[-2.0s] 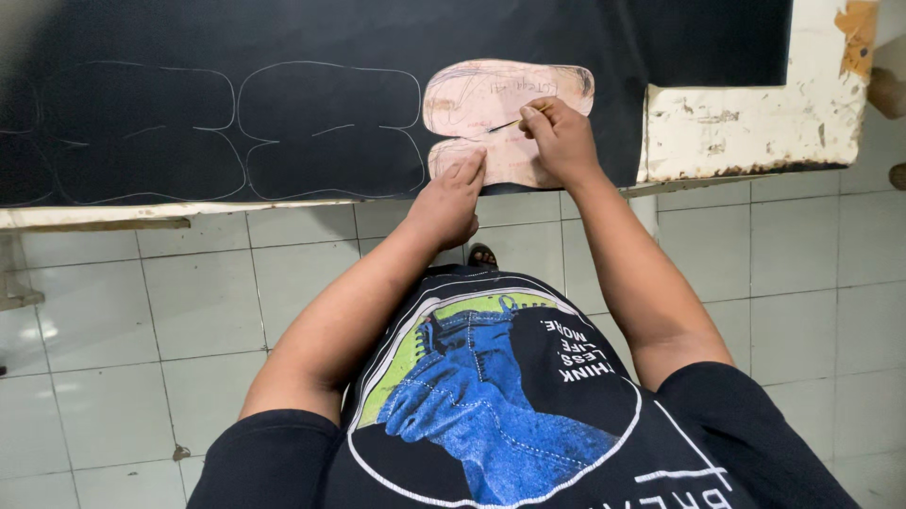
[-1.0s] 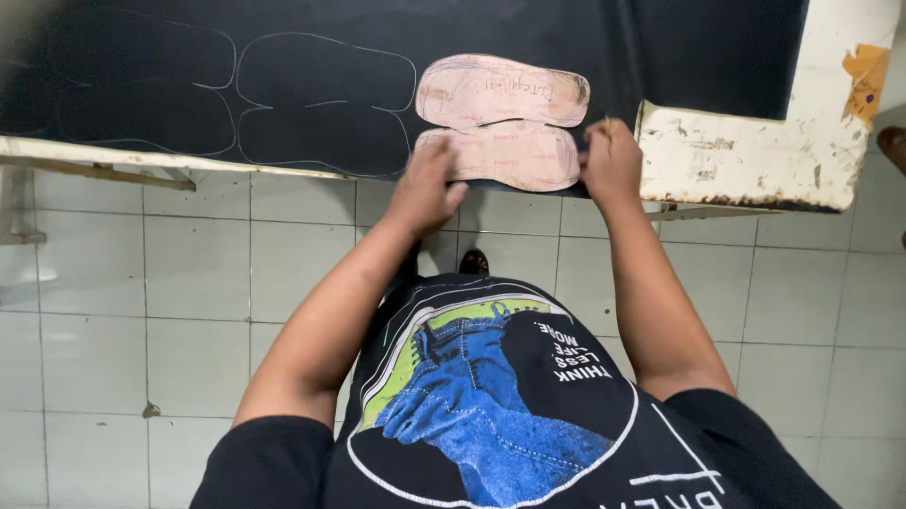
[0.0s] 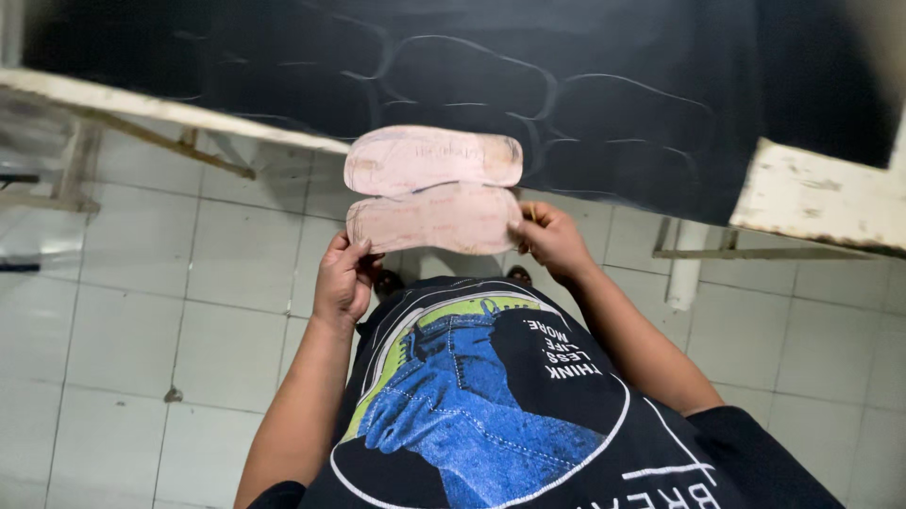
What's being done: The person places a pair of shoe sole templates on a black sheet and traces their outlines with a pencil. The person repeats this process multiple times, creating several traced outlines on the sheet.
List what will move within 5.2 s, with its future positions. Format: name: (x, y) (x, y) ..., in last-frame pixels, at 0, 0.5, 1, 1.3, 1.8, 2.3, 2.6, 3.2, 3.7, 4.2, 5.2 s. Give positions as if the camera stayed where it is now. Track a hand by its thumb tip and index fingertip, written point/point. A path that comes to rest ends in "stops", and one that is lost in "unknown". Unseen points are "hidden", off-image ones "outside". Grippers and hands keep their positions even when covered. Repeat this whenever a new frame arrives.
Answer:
pink paired shoe sole template: (433, 188) (275, 149) (151, 26) outside outside outside outside outside outside stops
thin yellow pencil: (532, 212) (401, 164) (281, 30) outside (271, 21) outside outside outside outside stops
left hand: (366, 238)/(363, 230) (209, 225)/(213, 214) (99, 120)/(107, 111) (44, 37)/(48, 24) (94, 60)/(104, 59) (71, 2)/outside outside outside outside stops
right hand: (514, 225)/(506, 213) (381, 177)/(378, 165) (257, 44)/(257, 39) outside (244, 22)/(264, 13) outside outside (259, 11)/outside (258, 10)/outside (252, 7)/outside (253, 6)/outside

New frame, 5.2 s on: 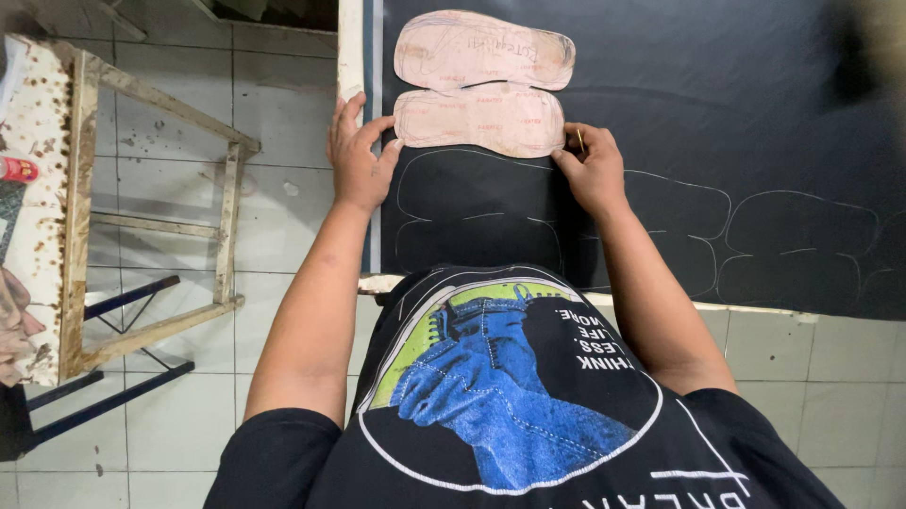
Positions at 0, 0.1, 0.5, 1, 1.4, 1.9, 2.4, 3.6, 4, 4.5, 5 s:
pink paired shoe sole template: (481, 83) (482, 84) (482, 82) (482, 82) (480, 82) (480, 84) (476, 80) (471, 78) (460, 74) stops
thin yellow pencil: (580, 140) (581, 139) (581, 139) (581, 139) (581, 139) (576, 139) hidden hidden hidden hidden (545, 12)
left hand: (400, 146)/(394, 124) (400, 146)/(394, 124) (400, 147)/(394, 125) (399, 146)/(394, 126) (397, 145)/(393, 127) (462, 146)/(469, 139) (501, 188)/(497, 153) (481, 158)/(482, 146) (462, 139)/(475, 143) (465, 141)/(479, 138) (467, 144)/(483, 138)
right hand: (556, 152)/(568, 127) (556, 152)/(569, 127) (557, 152)/(569, 127) (556, 151)/(570, 126) (556, 152)/(569, 127) (555, 152)/(567, 130) (457, 119)/(456, 113) (368, 95)/(373, 93) (405, 66)/(407, 62) outside (549, 8)/(552, 0)

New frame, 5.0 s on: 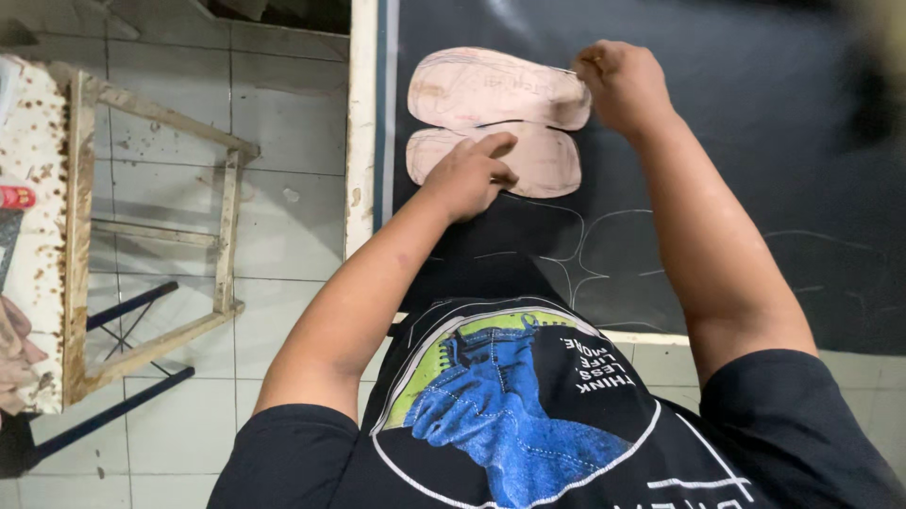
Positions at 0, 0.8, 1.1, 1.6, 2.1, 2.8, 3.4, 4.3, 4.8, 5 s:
pink paired shoe sole template: (497, 122) (502, 128) (497, 128) (495, 124) (502, 125) (505, 126) (496, 126) (675, 159) (658, 149) (658, 151)
thin yellow pencil: (575, 71) (558, 126) (581, 162) (546, 193) hidden hidden (591, 161) (761, 208) (736, 194) (734, 200)
left hand: (499, 188)/(514, 183) (504, 193)/(513, 189) (498, 189)/(506, 184) (498, 122)/(508, 146) (495, 166)/(508, 157) (496, 188)/(509, 172) (485, 194)/(501, 169) (555, 218)/(553, 196) (577, 201)/(572, 168) (578, 204)/(574, 172)
right hand: (580, 69)/(582, 60) (557, 129)/(559, 125) (584, 162)/(585, 160) (545, 198)/(549, 194) (536, 153)/(536, 151) (510, 123)/(511, 120) (579, 164)/(577, 164) (734, 210)/(744, 198) (713, 197)/(720, 191) (713, 202)/(723, 191)

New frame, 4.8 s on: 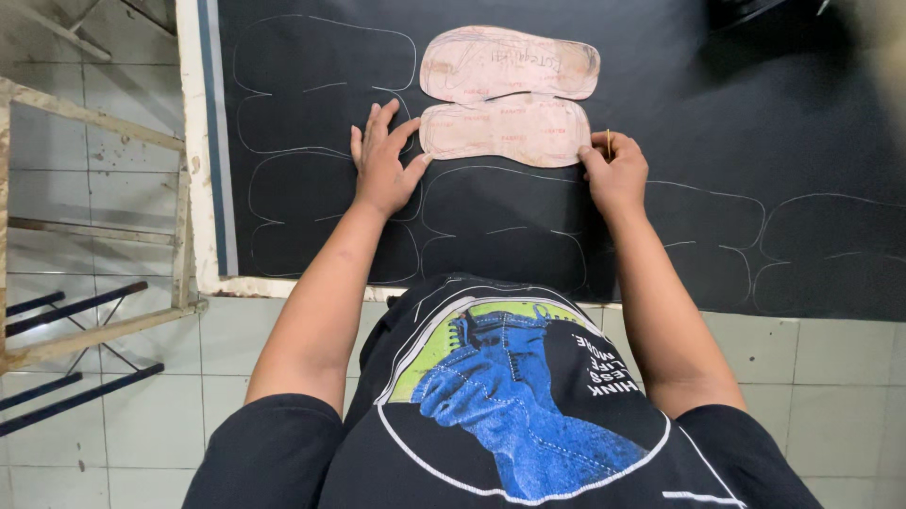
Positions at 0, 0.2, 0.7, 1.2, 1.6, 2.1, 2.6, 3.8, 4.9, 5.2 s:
left hand: (428, 159)/(418, 123) (429, 162)/(419, 127) (428, 161)/(422, 128) (427, 159)/(414, 126) (427, 158)/(422, 132) (426, 158)/(421, 131) (428, 159)/(423, 133) (448, 155)/(459, 140) (514, 179)/(520, 163) (511, 175)/(518, 157)
right hand: (583, 147)/(594, 142) (585, 154)/(595, 141) (584, 164)/(594, 146) (586, 164)/(596, 146) (585, 162)/(596, 143) (585, 161)/(595, 142) (586, 162)/(596, 142) (584, 161)/(594, 145) (411, 127)/(417, 123) (431, 96)/(437, 95)

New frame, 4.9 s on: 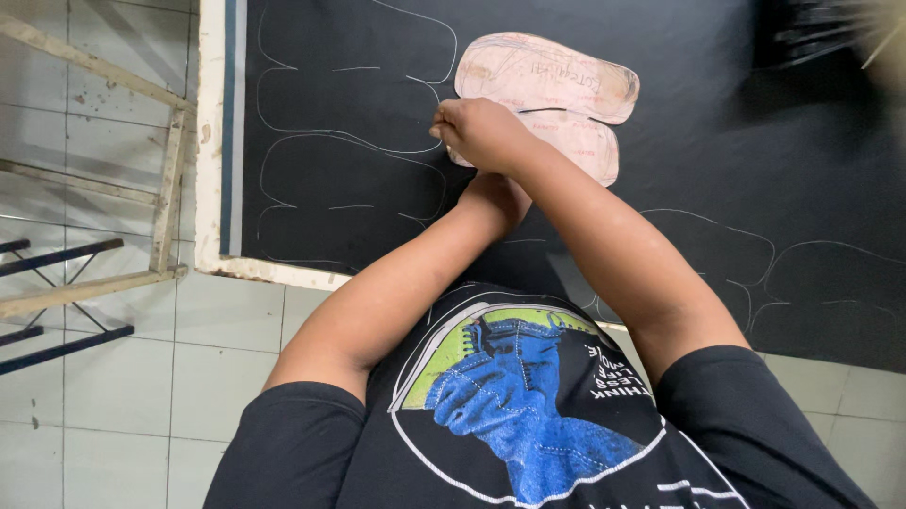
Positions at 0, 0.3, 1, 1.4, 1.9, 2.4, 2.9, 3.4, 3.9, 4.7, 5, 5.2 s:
thin yellow pencil: hidden hidden hidden hidden (654, 82) (602, 121) (630, 184) (525, 172) (534, 151) (547, 117) (600, 115) (652, 146)
left hand: (527, 191)/(533, 175) (526, 189)/(534, 170) (529, 187)/(531, 173) (526, 190)/(538, 166) (520, 195)/(535, 171) (518, 196)/(535, 174) (528, 181)/(533, 174) (525, 158)/(523, 148) (527, 114)/(527, 144) (513, 171)/(532, 160) (510, 168)/(528, 155) (505, 167)/(523, 152)
right hand: (435, 130)/(441, 126) (459, 102)/(464, 100) (462, 50)/(468, 47) (546, 23)/(550, 18) (656, 82)/(660, 78) (605, 117)/(610, 114) (633, 186)/(634, 183) (525, 180)/(527, 171) (470, 174)/(467, 162) (555, 114)/(556, 111) (610, 111)/(608, 114) (642, 150)/(631, 144)

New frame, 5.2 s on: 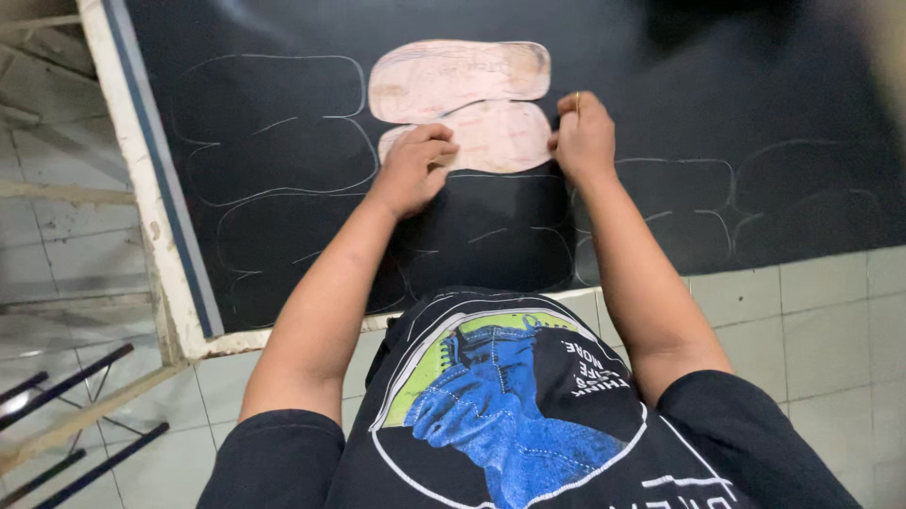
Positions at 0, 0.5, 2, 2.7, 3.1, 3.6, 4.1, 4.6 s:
pink paired shoe sole template: (462, 109) (476, 142) (612, 90) stops
thin yellow pencil: (578, 103) hidden (708, 131) stops
left hand: (442, 169)/(454, 149) (458, 196)/(455, 173) (537, 161)/(528, 130) (539, 164)/(532, 135) (542, 164)/(530, 139) (541, 165)/(533, 140) stops
right hand: (570, 110)/(558, 108) (541, 184)/(541, 177) (683, 142)/(689, 123) stops

